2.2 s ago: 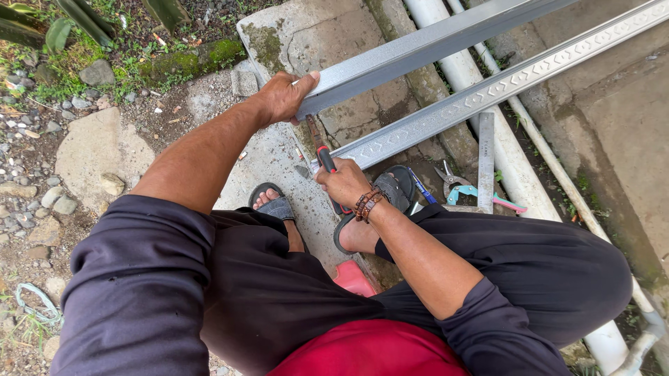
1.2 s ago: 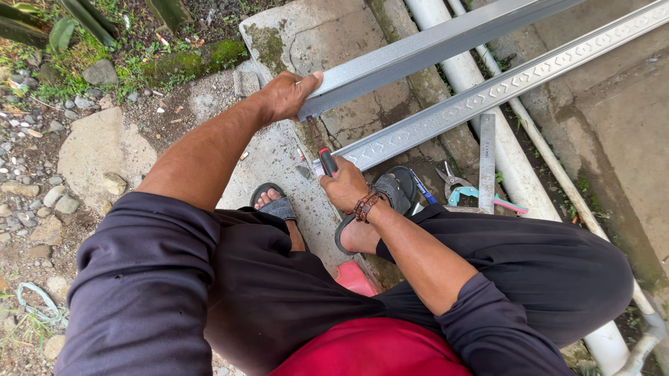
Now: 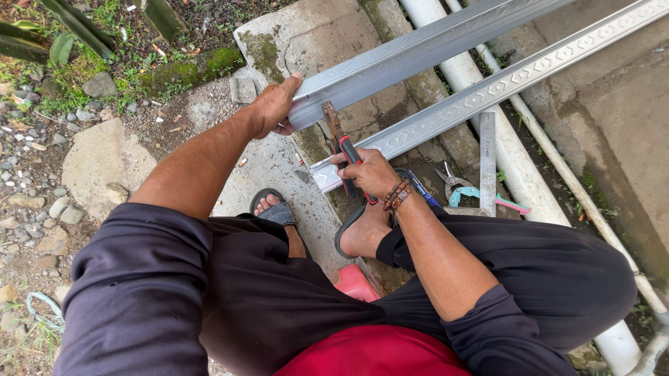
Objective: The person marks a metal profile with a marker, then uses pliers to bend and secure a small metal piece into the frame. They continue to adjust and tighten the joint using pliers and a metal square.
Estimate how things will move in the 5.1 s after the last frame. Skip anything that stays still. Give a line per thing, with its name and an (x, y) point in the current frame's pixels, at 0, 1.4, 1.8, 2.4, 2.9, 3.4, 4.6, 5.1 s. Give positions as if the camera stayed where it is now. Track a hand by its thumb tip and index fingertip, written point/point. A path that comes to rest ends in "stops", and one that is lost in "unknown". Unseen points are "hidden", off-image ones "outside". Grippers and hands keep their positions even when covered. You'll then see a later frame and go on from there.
plain silver metal channel profile: (429, 49) (478, 54) (440, 74) (439, 66) (439, 63) (445, 56) (459, 60) (462, 60)
pliers with red and black handles: (349, 150) (344, 172) (334, 183) (329, 176) (329, 176) (332, 168) (327, 180) (333, 186)
left hand: (296, 73)/(303, 104) (374, 113)/(366, 123) (357, 127)/(356, 130) (347, 130)/(347, 127) (345, 128)/(339, 121) (348, 119)/(349, 115) (347, 136)/(347, 133) (347, 136)/(344, 133)
right hand: (343, 173)/(333, 164) (338, 197)/(343, 199) (326, 202)/(324, 191) (316, 190)/(334, 177) (322, 196)/(323, 192) (326, 193)/(327, 181) (307, 206)/(329, 185) (327, 203)/(332, 202)

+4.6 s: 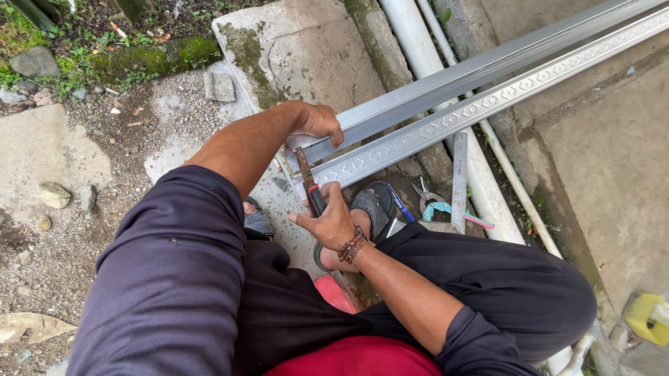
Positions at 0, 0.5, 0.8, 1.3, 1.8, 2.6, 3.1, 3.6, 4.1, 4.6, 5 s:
pliers with red and black handles: (313, 192) (316, 198) (318, 196) (325, 195) (326, 189) (324, 196) (326, 189) (327, 198) (325, 187) (322, 188) (320, 191)
right hand: (291, 219)/(314, 197) (309, 215)/(315, 214) (313, 213)/(321, 211) (315, 209)/(322, 218) (314, 202)/(323, 201) (310, 210)/(318, 209) (324, 208)/(333, 212) (319, 213)/(324, 212) (316, 202)/(320, 198) (313, 201)/(319, 187) (311, 205)/(319, 187)

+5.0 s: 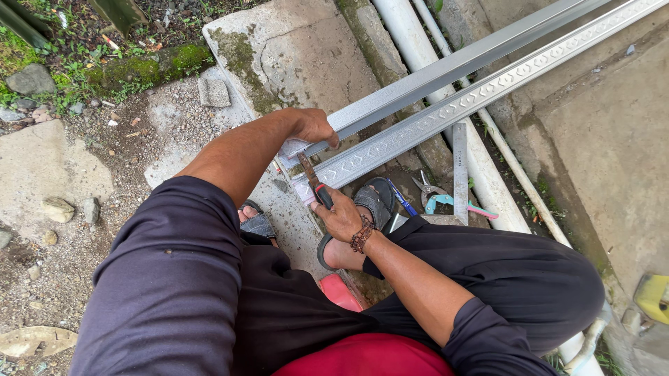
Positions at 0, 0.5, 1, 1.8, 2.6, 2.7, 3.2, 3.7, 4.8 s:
pliers with red and black handles: (320, 190) (317, 192) (318, 195) (330, 195) (328, 184) (329, 184) (338, 189) (326, 197) (322, 180)
left hand: (335, 149)/(322, 138) (333, 148)/(321, 136) (325, 144)/(317, 135) (352, 120)/(346, 126) (343, 97)/(335, 134) (330, 97)/(322, 148) (338, 111)/(347, 143) (336, 114)/(343, 138) (326, 117)/(323, 141)
right hand: (312, 205)/(319, 187) (310, 206)/(316, 193) (315, 210)/(320, 210) (325, 216)/(322, 214) (320, 201)/(329, 210) (320, 201)/(329, 211) (329, 208)/(331, 210) (316, 217)/(315, 210) (314, 198)/(317, 197)

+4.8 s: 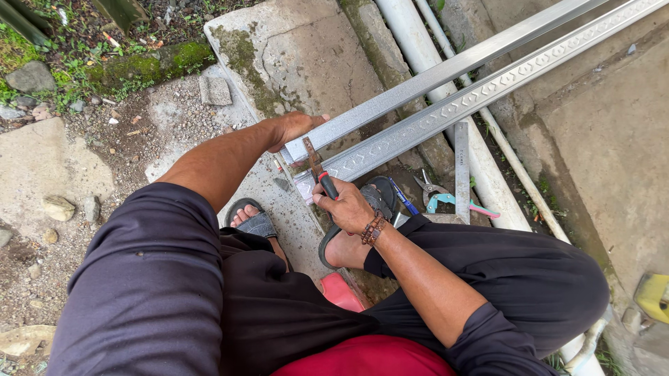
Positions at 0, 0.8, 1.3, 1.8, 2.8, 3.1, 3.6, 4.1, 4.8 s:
plain silver metal channel profile: (439, 75) (439, 77) (439, 75) (437, 76) (438, 75) (440, 72) (493, 48) (460, 61) (448, 70)
right hand: (316, 197)/(318, 196) (320, 203)/(322, 199) (313, 198)/(316, 200) (310, 200)/(309, 196) (308, 195)/(314, 198) (307, 194)/(319, 192) (302, 193)/(316, 199) (309, 192)/(318, 200) (300, 197)/(317, 190)

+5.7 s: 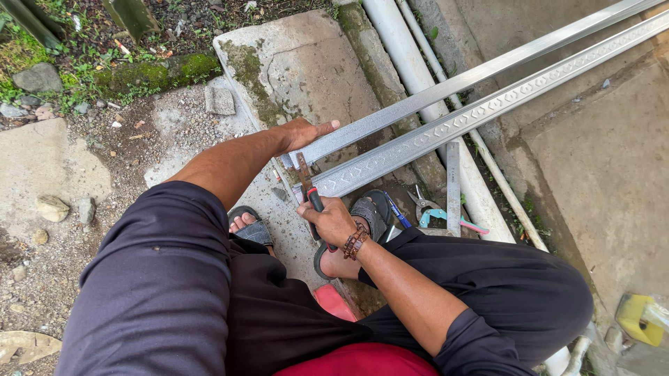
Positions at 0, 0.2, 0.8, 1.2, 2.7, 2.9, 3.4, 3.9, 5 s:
right hand: (300, 209)/(304, 214) (298, 210)/(300, 213) (295, 212)/(309, 211) (296, 209)/(312, 200) (301, 205)/(309, 208) (300, 204)/(316, 205) (308, 201)/(310, 204) (305, 195)/(313, 211) (310, 207)/(308, 213)

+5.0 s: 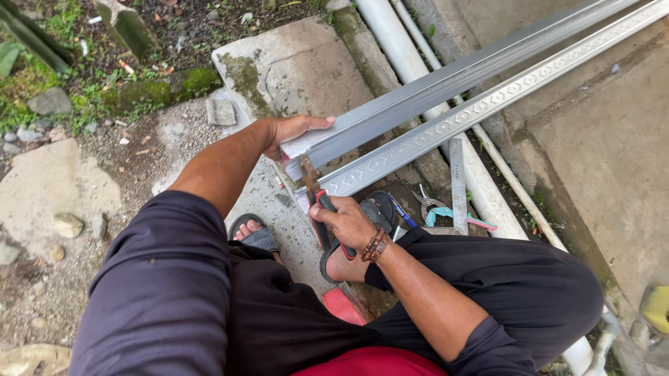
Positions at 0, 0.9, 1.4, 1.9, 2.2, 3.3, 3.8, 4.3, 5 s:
plain silver metal channel profile: (441, 85) (438, 84) (426, 87) (423, 88) (423, 87) stops
pliers with red and black handles: (321, 200) (336, 188) (327, 199) (316, 204) stops
left hand: (332, 119)/(327, 147) (324, 128)/(314, 152) (311, 154)/(307, 152) (303, 157)/(301, 152) (304, 158)/(302, 150) (306, 159)/(301, 153) (305, 159)/(300, 157) (303, 157)/(302, 150) (304, 155)/(301, 147)
right hand: (313, 211)/(311, 217) (327, 197)/(323, 200) (321, 211)/(321, 215) (310, 215)/(316, 225) (306, 218)/(316, 229) (307, 226)/(311, 225) (308, 224)/(312, 219) (311, 225)/(316, 217) (311, 224)/(314, 223)

